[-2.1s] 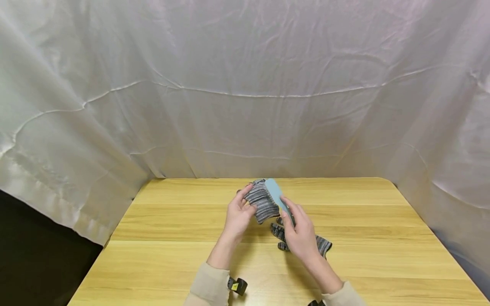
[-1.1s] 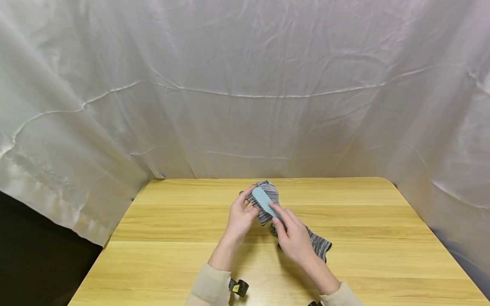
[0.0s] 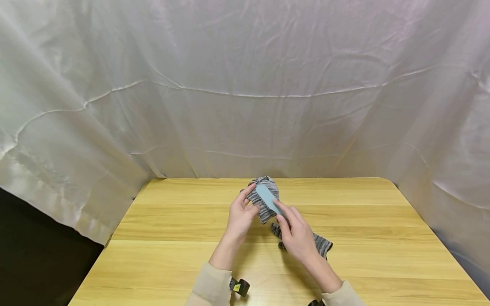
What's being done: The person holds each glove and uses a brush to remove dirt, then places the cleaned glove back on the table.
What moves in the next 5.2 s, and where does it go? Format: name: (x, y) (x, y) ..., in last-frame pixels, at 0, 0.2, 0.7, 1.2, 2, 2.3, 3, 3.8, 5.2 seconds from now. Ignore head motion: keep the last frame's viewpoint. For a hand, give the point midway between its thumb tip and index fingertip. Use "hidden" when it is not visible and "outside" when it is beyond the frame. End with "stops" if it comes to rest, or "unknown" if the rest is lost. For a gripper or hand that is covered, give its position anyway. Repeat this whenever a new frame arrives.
light blue brush: (271, 201) (272, 201) (277, 200) (279, 199) (281, 198) (271, 201) (267, 204) (270, 202) (277, 200)
right hand: (277, 209) (278, 208) (283, 206) (284, 205) (286, 204) (278, 208) (274, 211) (277, 210) (283, 206)

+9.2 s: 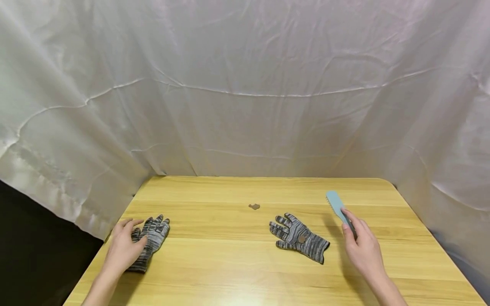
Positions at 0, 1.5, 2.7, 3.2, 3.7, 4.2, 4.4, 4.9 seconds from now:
grey striped knit glove: (300, 237) (301, 238) (281, 232) (278, 230) (272, 229) (271, 230) (271, 230) (267, 219)
light blue brush: (339, 210) (333, 220) (332, 219) (332, 220) (333, 221) (332, 220) (331, 220) (325, 212)
round brown piece of dirt: (302, 238) (302, 238) (280, 232) (275, 230) (270, 228) (268, 228) (268, 226) (267, 214)
left hand: (147, 229) (293, 249) (271, 235) (268, 232) (267, 231) (266, 229) (266, 227) (263, 215)
right hand: (345, 216) (337, 222) (337, 223) (337, 224) (338, 224) (336, 224) (335, 224) (329, 217)

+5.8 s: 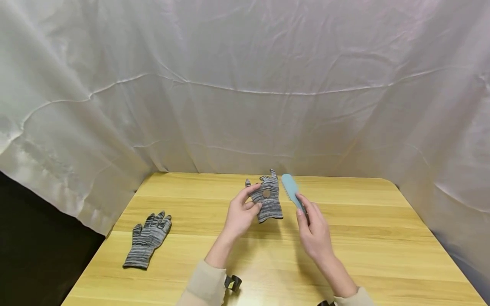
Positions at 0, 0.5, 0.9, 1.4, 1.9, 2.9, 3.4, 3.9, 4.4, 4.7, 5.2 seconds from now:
light blue brush: (295, 194) (273, 198) (268, 202) (267, 203) (271, 200) (270, 202) (275, 200) (281, 194) (269, 202) stops
right hand: (298, 201) (280, 205) (274, 210) (274, 211) (278, 208) (276, 209) (281, 206) (286, 203) (276, 209) (275, 210) (279, 209)

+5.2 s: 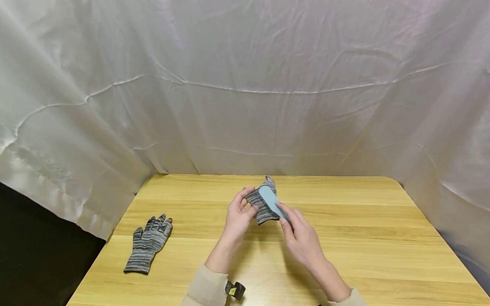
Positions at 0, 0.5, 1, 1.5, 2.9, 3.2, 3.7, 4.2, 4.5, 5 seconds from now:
light blue brush: (273, 204) (280, 201) (289, 197) (280, 200) (271, 204) (275, 203) (277, 201) (278, 200) (279, 199) (288, 197)
right hand: (281, 211) (287, 207) (294, 203) (286, 208) (279, 212) (282, 210) (284, 209) (285, 208) (286, 208) (292, 205)

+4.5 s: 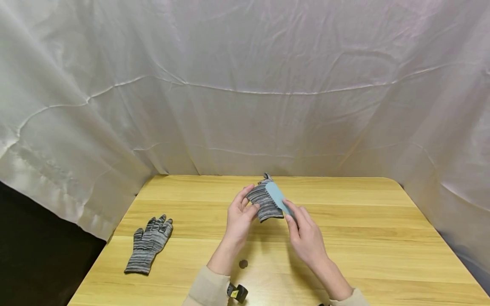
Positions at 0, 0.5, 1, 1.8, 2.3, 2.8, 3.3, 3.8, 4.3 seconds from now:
light blue brush: (279, 200) (288, 198) (286, 196) (270, 206) (272, 204) (275, 202) (278, 201) stops
right hand: (286, 208) (292, 205) (291, 206) (277, 215) (280, 214) (283, 211) (285, 210) stops

